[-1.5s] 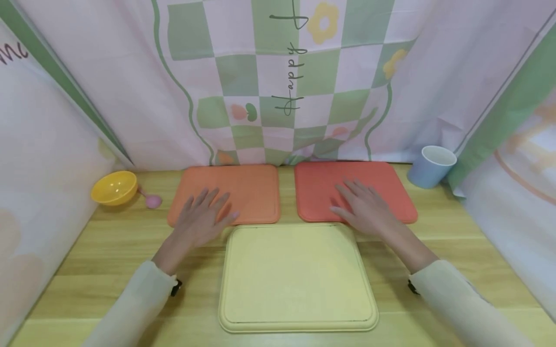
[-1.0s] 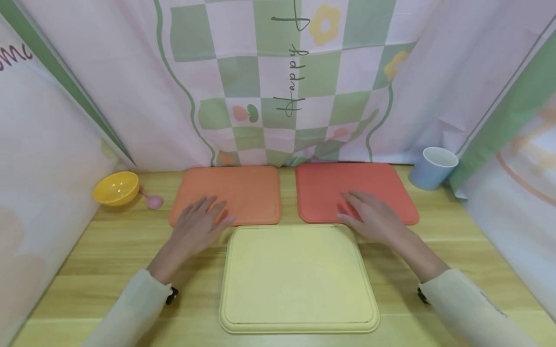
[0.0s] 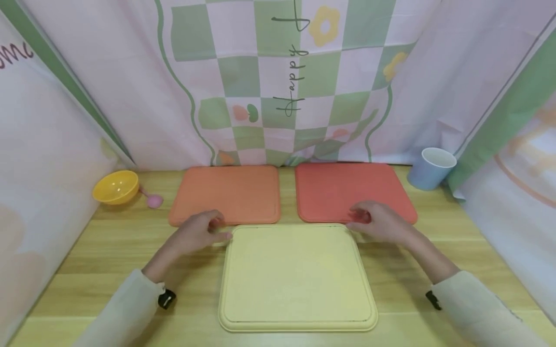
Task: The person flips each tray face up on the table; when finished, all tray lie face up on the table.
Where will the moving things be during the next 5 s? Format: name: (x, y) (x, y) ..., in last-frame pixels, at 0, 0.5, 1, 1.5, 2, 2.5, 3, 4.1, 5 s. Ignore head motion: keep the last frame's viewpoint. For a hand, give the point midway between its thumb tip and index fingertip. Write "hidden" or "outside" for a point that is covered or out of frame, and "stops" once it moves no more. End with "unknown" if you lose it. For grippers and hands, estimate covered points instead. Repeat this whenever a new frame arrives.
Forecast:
yellow tray: (297, 276) (297, 276) (297, 276) (295, 276) (298, 271) (299, 267) (297, 254) (295, 221) (284, 194)
left hand: (240, 229) (242, 234) (246, 237) (246, 237) (245, 236) (244, 234) (243, 223) (243, 181) (240, 166)
right hand: (359, 219) (365, 229) (361, 228) (362, 229) (359, 222) (357, 213) (357, 204) (358, 179) (311, 180)

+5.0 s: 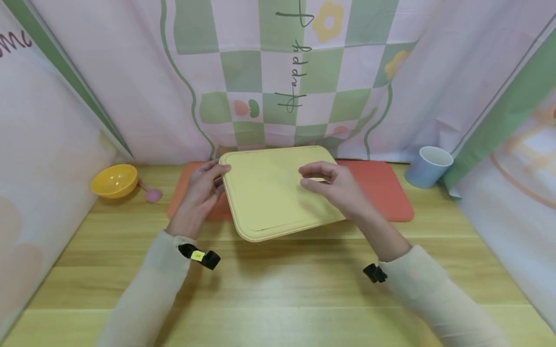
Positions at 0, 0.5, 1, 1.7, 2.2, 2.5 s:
yellow tray: (285, 190) (291, 180) (294, 177) (295, 163) (306, 156) (314, 153)
left hand: (241, 162) (244, 158) (250, 154) (259, 127) (273, 114) (283, 126)
right hand: (312, 177) (276, 203) (276, 208) (298, 171) (327, 131) (363, 99)

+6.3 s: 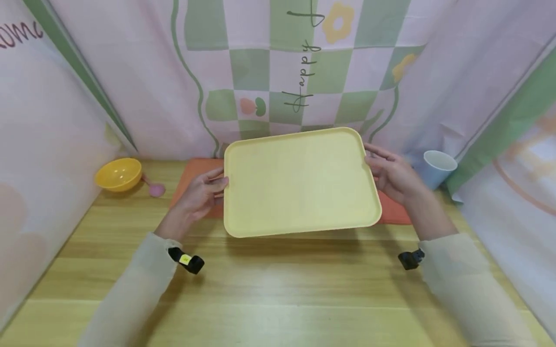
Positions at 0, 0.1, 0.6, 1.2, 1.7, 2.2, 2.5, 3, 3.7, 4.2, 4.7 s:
yellow tray: (301, 183) (297, 187) (295, 203) (292, 219) (290, 231) (289, 242) (290, 248) (291, 257) (292, 265) stops
left hand: (241, 172) (238, 171) (239, 177) (241, 187) (241, 197) (241, 207) (241, 213) (240, 221) (241, 227) (239, 219) (256, 201)
right hand: (372, 150) (370, 156) (362, 169) (358, 184) (356, 196) (355, 209) (354, 213) (356, 218) (356, 227) (359, 221) (363, 205)

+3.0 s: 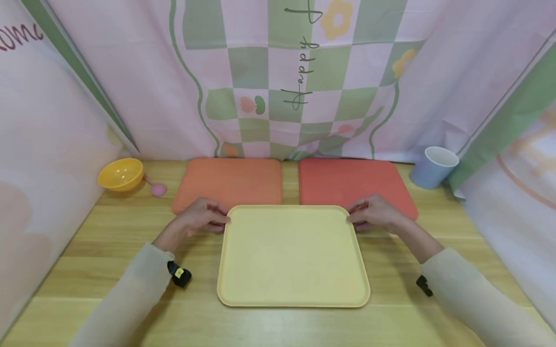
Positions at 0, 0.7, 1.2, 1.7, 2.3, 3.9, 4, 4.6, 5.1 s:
left hand: (241, 220) (242, 225) (240, 217) (256, 199) (279, 187) (314, 176) stops
right hand: (357, 216) (357, 224) (359, 218) (363, 202) (376, 186) (415, 178) (414, 180) (413, 181) (410, 176)

